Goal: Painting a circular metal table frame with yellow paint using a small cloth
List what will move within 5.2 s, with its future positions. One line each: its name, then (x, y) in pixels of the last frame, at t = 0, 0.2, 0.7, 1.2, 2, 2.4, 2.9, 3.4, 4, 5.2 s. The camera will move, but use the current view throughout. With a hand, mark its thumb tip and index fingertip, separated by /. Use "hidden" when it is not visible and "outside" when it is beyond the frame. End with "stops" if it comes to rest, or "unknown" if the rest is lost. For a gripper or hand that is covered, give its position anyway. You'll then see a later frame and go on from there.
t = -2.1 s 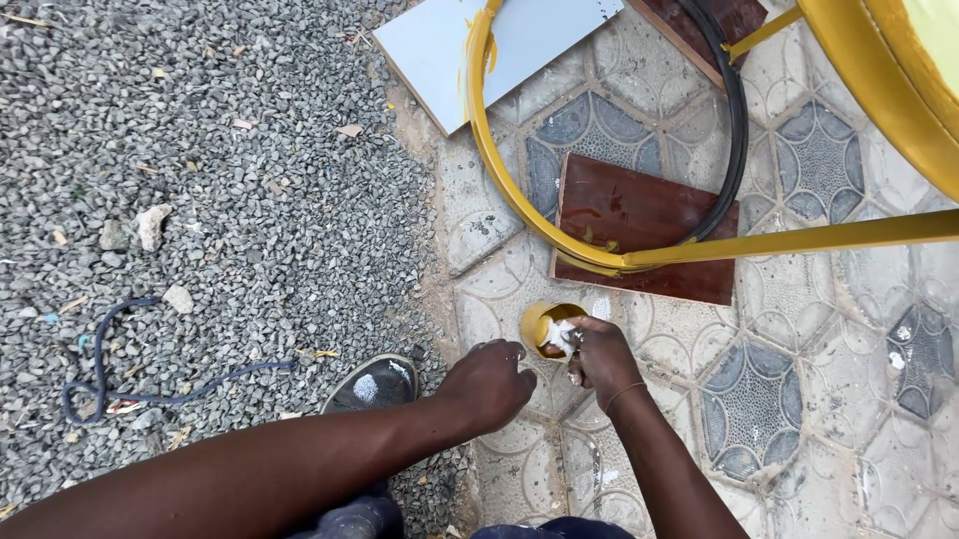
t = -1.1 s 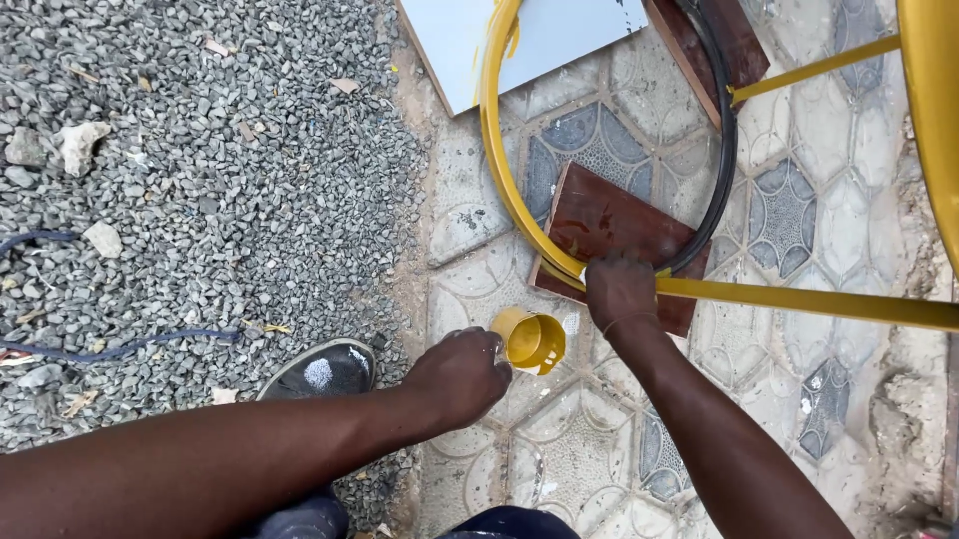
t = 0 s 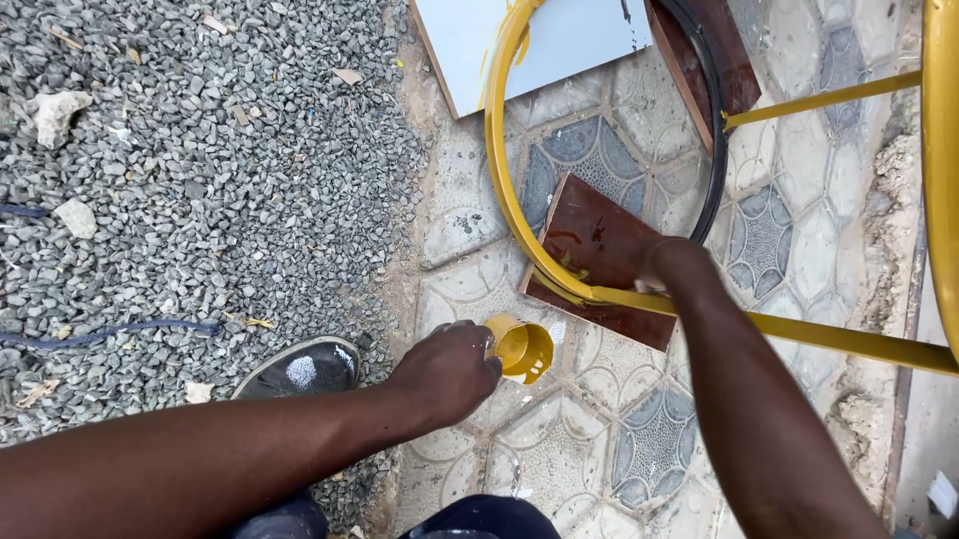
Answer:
small white cloth pad with yellow paint: (644, 284) (628, 279) (658, 294) (695, 312) (596, 332) (649, 327) (587, 333) (504, 345) (534, 355) (577, 349)
left hand: (493, 358)/(485, 344) (504, 365)/(494, 355) (504, 367)/(495, 354) (509, 374)/(502, 358) (516, 393)/(506, 363) (513, 390)/(502, 365) (510, 394)/(498, 370) (496, 393)/(486, 375) (494, 394)/(484, 376) (569, 418)/(538, 403)
right hand: (621, 266)/(624, 265) (629, 272)/(631, 264) (595, 289)/(594, 302) (696, 325)/(723, 319) (600, 342)/(601, 325) (653, 331)/(650, 316) (591, 345)/(589, 330) (515, 350)/(504, 336) (548, 354)/(537, 359) (590, 362)/(587, 354)

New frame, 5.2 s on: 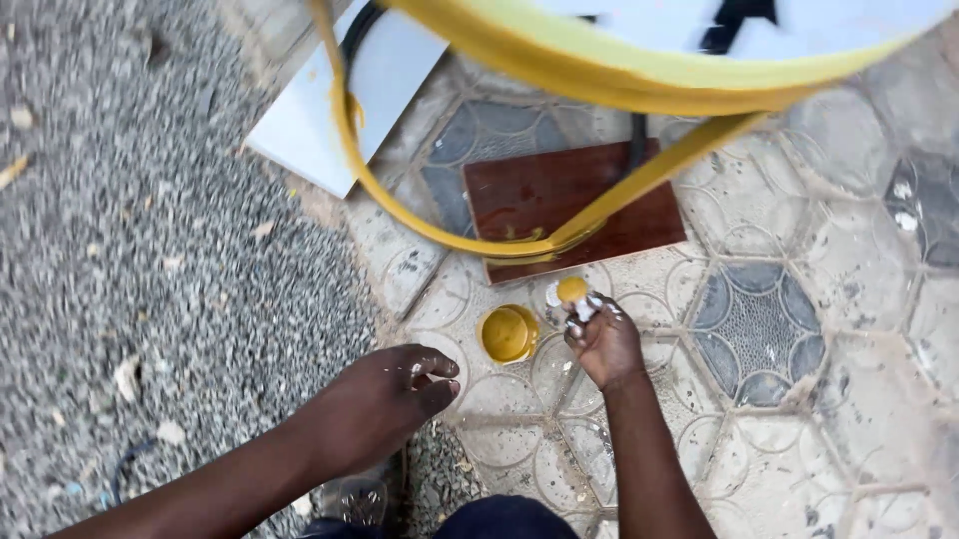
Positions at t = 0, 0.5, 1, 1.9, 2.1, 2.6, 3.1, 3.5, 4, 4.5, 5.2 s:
small white cloth pad with yellow paint: (574, 296) (565, 255) (576, 249) (627, 213) (581, 236) (776, 134) (579, 248) (587, 240) (613, 256) (533, 280) (508, 337)
left hand: (457, 382)/(458, 381) (564, 336)/(550, 321) (568, 326)/(545, 311) (589, 332)/(571, 321) (587, 334)/(570, 326) (622, 333)/(594, 330) (617, 341)/(598, 336) (621, 342)/(601, 344) (588, 321)/(571, 346) (533, 327)/(509, 354) (464, 361)/(467, 371)
right hand: (593, 299)/(587, 294) (567, 257)/(567, 250) (574, 246)/(580, 249) (632, 216)/(619, 193) (588, 241)/(573, 225) (777, 137)/(768, 118) (578, 249)/(581, 246) (593, 239)/(589, 228) (619, 256)/(614, 242) (535, 283)/(529, 271) (518, 339)/(513, 333)

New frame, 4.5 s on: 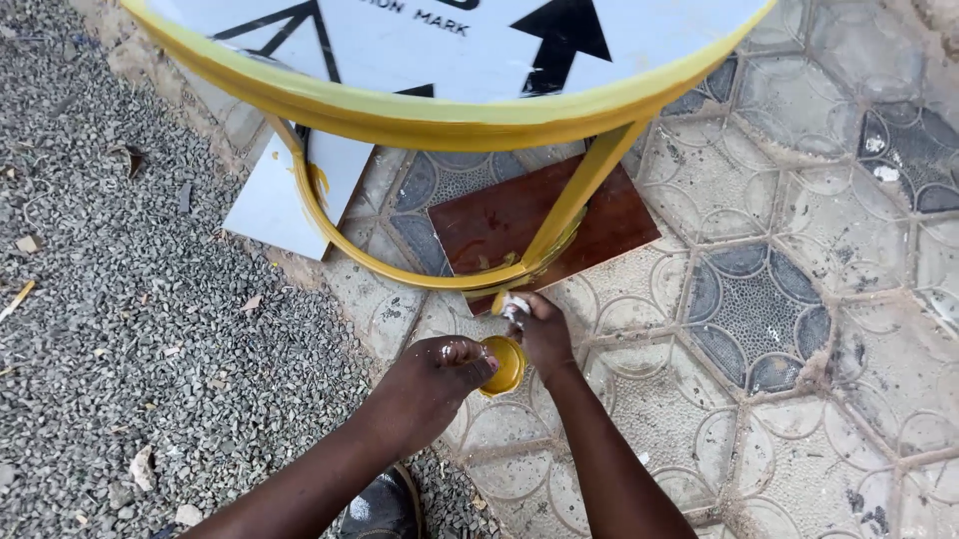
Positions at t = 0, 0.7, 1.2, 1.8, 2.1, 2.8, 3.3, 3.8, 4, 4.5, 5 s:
small white cloth pad with yellow paint: (511, 305) (496, 366) (501, 365) (504, 362) (507, 363) (505, 363) (515, 353) (501, 360) (487, 334) (514, 268) (534, 253)
left hand: (492, 358)/(472, 389) (449, 399)/(455, 409) (445, 390)/(454, 403) (486, 391)/(489, 378) (479, 382)/(484, 368) (464, 374)/(467, 361) (460, 377)/(465, 358) (493, 381)/(493, 355) (481, 350)/(479, 337) (507, 277)/(505, 260) (521, 259)/(523, 250)
right hand: (513, 308)/(506, 297) (505, 367)/(501, 361) (506, 365)/(503, 356) (516, 360)/(520, 359) (514, 359)/(508, 359) (516, 366)/(518, 364) (526, 351)/(526, 358) (502, 362)/(495, 370) (515, 356)/(502, 353) (605, 352)/(594, 347) (642, 372)/(628, 366)

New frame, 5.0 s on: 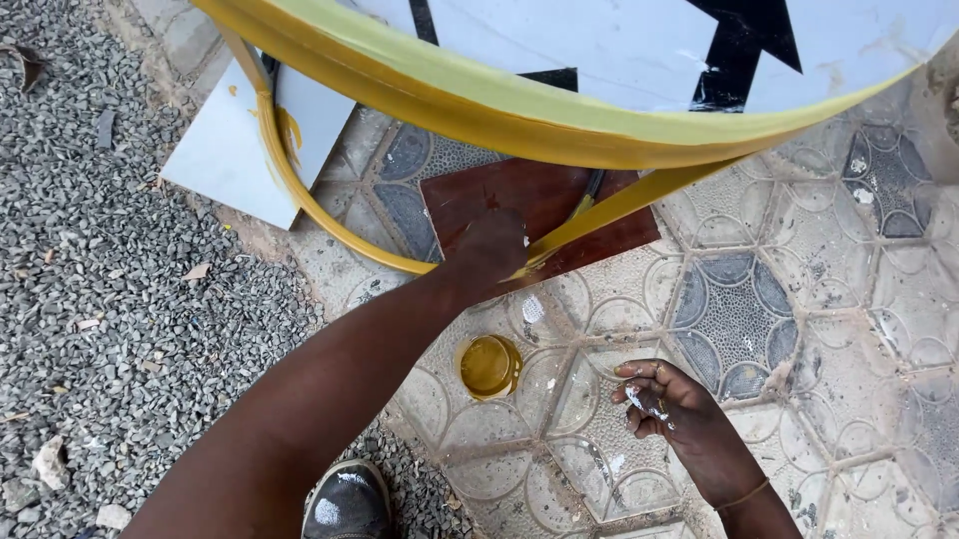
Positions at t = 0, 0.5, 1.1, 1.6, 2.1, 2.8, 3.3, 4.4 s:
small white cloth pad with yellow paint: (526, 241) (508, 232) (504, 250) (493, 253) (516, 244) (450, 274) (555, 349) (511, 284)
left hand: (512, 247)/(515, 237) (503, 228)/(502, 219) (502, 239)/(499, 251) (494, 249)/(497, 239) (511, 247)/(507, 235) (431, 290)/(447, 261) (543, 392)/(555, 347) (456, 376)/(461, 356)
right hand: (636, 385)/(619, 374) (634, 388)/(619, 373) (638, 385)/(624, 371) (627, 385)/(613, 368) (626, 393)/(609, 375) (576, 373)/(560, 362) (563, 352)/(545, 345) (511, 275)/(503, 275)

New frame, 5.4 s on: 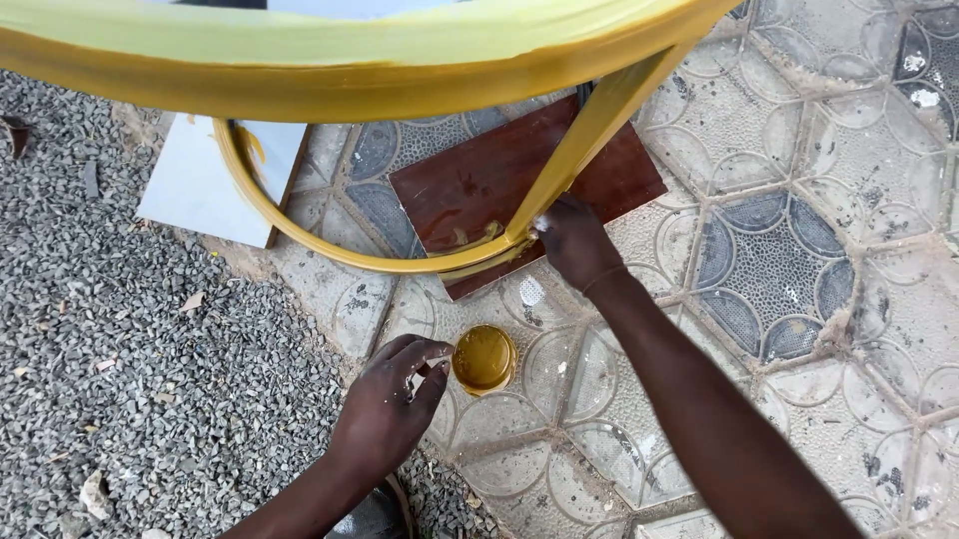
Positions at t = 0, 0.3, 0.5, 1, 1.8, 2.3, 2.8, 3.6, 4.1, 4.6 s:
small white cloth pad with yellow paint: (539, 225) (518, 207) (565, 204) (546, 322) (484, 354) (496, 354) (496, 350) (501, 347) (519, 320) (599, 85)
left hand: (444, 370)/(450, 350) (448, 368)/(452, 349) (445, 374)/(453, 352) (452, 412)/(447, 362) (427, 456)/(436, 417) (444, 445)/(456, 410) (477, 428)/(491, 404) (468, 411)/(478, 387) (497, 372)/(492, 328) (598, 90)/(581, 30)
right hand: (541, 228)/(536, 220) (553, 212)/(550, 204) (562, 199)/(569, 194) (541, 331)/(536, 314) (490, 356)/(488, 348) (499, 345)/(499, 347) (507, 345)/(510, 349) (502, 341)/(508, 358) (556, 317)/(537, 320) (654, 296)/(650, 263)

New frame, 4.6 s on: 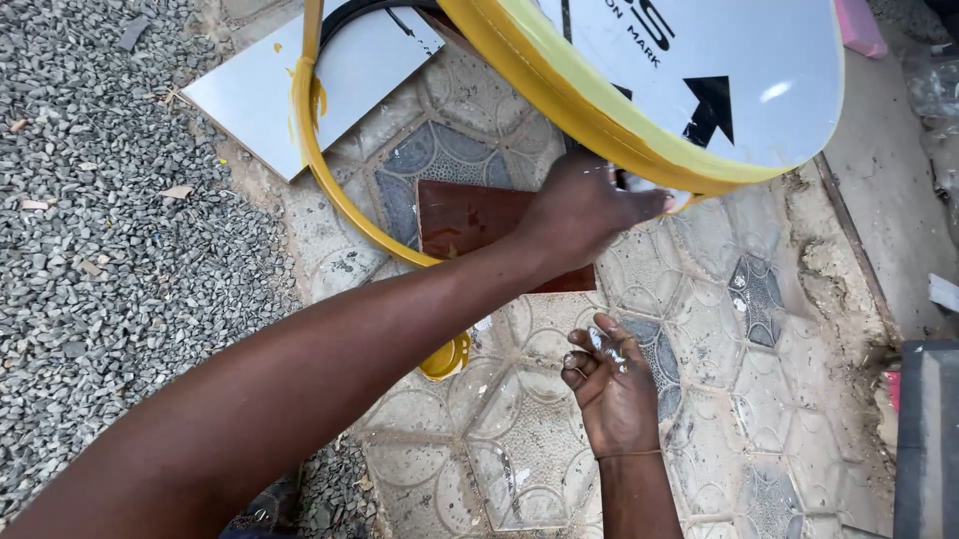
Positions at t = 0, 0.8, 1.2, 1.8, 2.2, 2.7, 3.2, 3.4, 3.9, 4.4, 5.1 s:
small white cloth pad with yellow paint: (659, 193) (671, 207) (641, 192) (583, 207) (556, 215) (570, 216) (586, 218) (594, 218) (487, 244) (520, 240) hidden
left hand: (667, 194)/(656, 164) (693, 219)/(674, 193) (658, 198)/(649, 173) (601, 185)/(598, 173) (563, 219)/(559, 214) (622, 188)/(615, 180) (620, 186)/(660, 173) (594, 233)/(599, 205) (485, 242)/(482, 231) (502, 239)/(489, 255) (574, 208)/(583, 187)
right hand: (602, 337)/(602, 317) (612, 356)/(621, 336) (625, 365)/(627, 347) (616, 368)/(619, 345) (612, 369)/(620, 346) (607, 363)/(614, 341) (613, 358)/(609, 342) (597, 361)/(599, 341) (597, 357)/(593, 339) (601, 354)/(594, 340) (593, 358)/(595, 337)

